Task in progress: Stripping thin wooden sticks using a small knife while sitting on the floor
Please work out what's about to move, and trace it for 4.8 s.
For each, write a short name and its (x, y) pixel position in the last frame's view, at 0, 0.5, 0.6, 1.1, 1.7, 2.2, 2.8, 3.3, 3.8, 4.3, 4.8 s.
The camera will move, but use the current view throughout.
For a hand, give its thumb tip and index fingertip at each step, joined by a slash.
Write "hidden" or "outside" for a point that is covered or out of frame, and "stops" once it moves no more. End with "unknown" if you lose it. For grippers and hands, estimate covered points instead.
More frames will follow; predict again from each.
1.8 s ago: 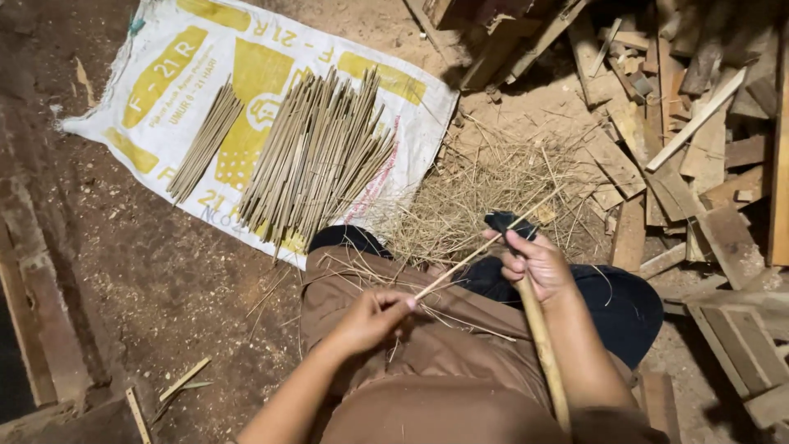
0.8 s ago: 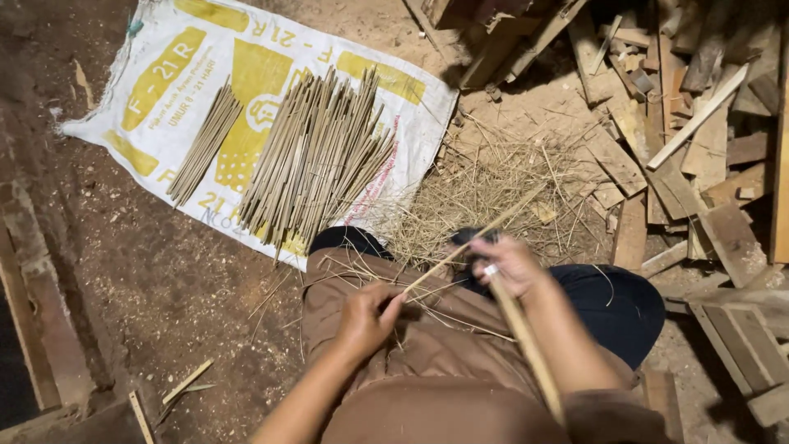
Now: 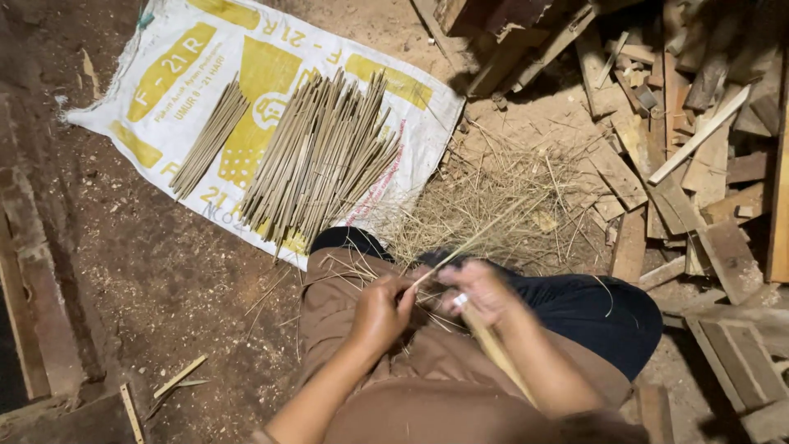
knife with long wooden handle and black-wrapped head: (481, 331) (494, 323) (459, 323) (506, 325) (469, 291) (377, 214) (328, 176) (380, 195) (423, 221) (498, 277) (559, 315)
thin wooden stick: (469, 244) (464, 247) (464, 242) (414, 278) (360, 270) (281, 208) (228, 164) hidden hidden hidden hidden
thin wooden stick: hidden hidden hidden hidden hidden hidden hidden hidden (297, 144) (416, 216) (458, 251)
left hand: (415, 294)/(416, 291) (408, 294)/(404, 294) (410, 287)/(406, 286) (351, 320)/(352, 325) (313, 315)/(314, 312) (233, 254)/(232, 253) (205, 207)/(206, 208) (278, 175)/(269, 170) (280, 168)/(278, 165) (360, 276)/(363, 263) (389, 303)/(394, 297)
right hand: (441, 272)/(451, 269) (453, 255)/(467, 258) (421, 280)/(426, 271) (461, 257)/(458, 257) (419, 224)/(419, 222) (319, 165)/(321, 163) (278, 125)/(282, 125) (356, 165)/(355, 164) (400, 176)/(396, 172) (459, 181)/(462, 182) (534, 200)/(518, 198)

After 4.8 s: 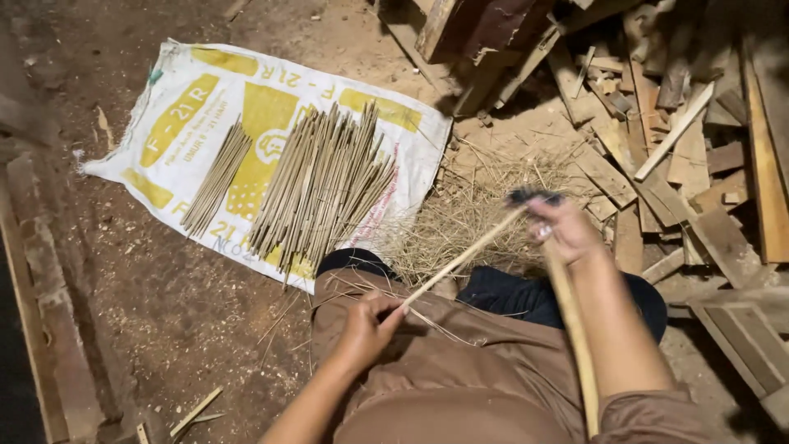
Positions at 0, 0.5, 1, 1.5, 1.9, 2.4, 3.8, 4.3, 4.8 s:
knife with long wooden handle and black-wrapped head: (570, 308) (555, 317) (514, 323) (500, 330) (565, 311) (553, 316) (571, 315) (577, 310) (559, 319)
thin wooden stick: (465, 257) (468, 251) (451, 236) (446, 234) (463, 258) (465, 262) stops
left hand: (403, 312)/(408, 307) (416, 310)/(419, 307) (415, 300)/(418, 297) (411, 298)/(414, 297) (407, 318)/(413, 325) (417, 320)/(422, 322) (414, 317)/(418, 313) (408, 321)/(415, 322) (417, 320)/(415, 320)
right hand: (531, 201)/(516, 201) (497, 223)/(494, 218) (470, 244)/(479, 245) (457, 262)/(466, 265) (513, 213)/(519, 212) (498, 221)/(499, 220) (522, 204)/(524, 205) (542, 212)/(546, 209) (514, 220)/(512, 223)

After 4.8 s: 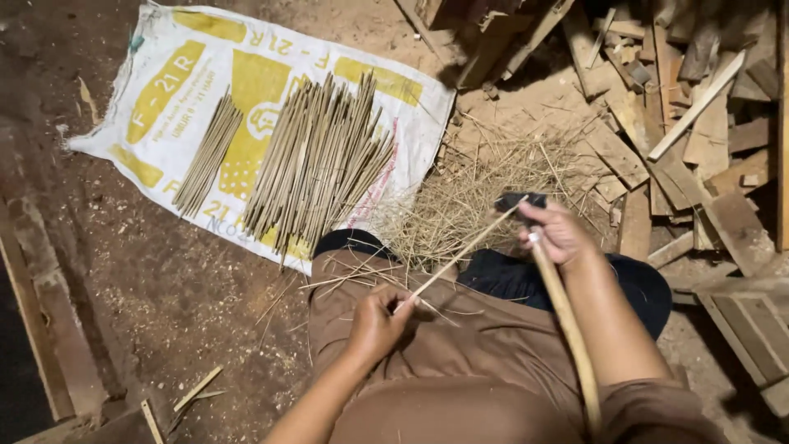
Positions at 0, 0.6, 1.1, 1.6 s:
knife with long wooden handle and black-wrapped head: (562, 306) (557, 302) (541, 305) (536, 306)
left hand: (415, 305)/(413, 304) (407, 297)/(402, 298) (410, 297)/(404, 298) (407, 292)/(401, 293)
right hand: (519, 202)/(518, 205) (523, 205)/(524, 205) (507, 206)/(503, 212) (498, 216)/(501, 209)

